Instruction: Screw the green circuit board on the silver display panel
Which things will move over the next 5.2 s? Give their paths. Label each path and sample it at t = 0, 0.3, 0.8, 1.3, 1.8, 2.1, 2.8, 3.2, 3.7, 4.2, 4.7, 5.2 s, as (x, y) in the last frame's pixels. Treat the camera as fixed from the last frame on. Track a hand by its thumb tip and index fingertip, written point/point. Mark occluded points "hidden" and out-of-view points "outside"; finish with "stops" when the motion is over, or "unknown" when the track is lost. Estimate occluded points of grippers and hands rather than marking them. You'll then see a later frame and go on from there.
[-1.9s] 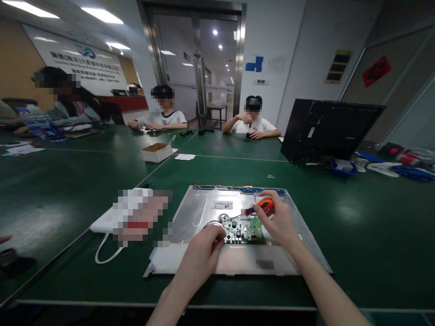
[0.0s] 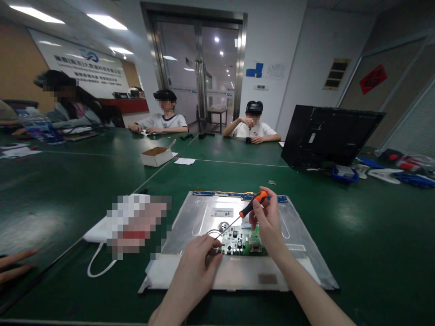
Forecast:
orange and black screwdriver: (246, 210) (246, 218) (238, 224) (236, 224) stops
right hand: (254, 198)/(258, 190) (251, 210)/(256, 188) (242, 222)/(247, 199) (240, 223)/(242, 202) (233, 230)/(235, 203) (229, 230)/(233, 205) (228, 232)/(235, 204) (231, 231)/(236, 203) (233, 234)/(236, 205) (231, 231)/(235, 206) (233, 230)/(236, 206) (235, 230)/(236, 203)

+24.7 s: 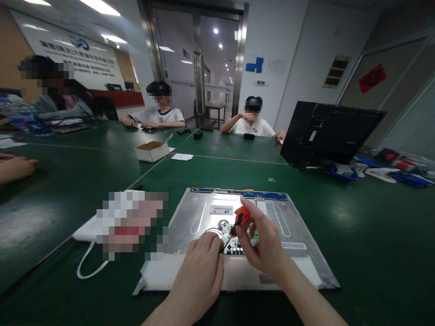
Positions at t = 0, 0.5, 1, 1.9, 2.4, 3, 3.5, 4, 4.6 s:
right hand: (240, 228)/(240, 202) (237, 229)/(238, 205) (236, 229)/(237, 209) (240, 230)/(239, 205) (237, 229)/(239, 212) (240, 230)/(237, 207) (239, 228)/(243, 210) stops

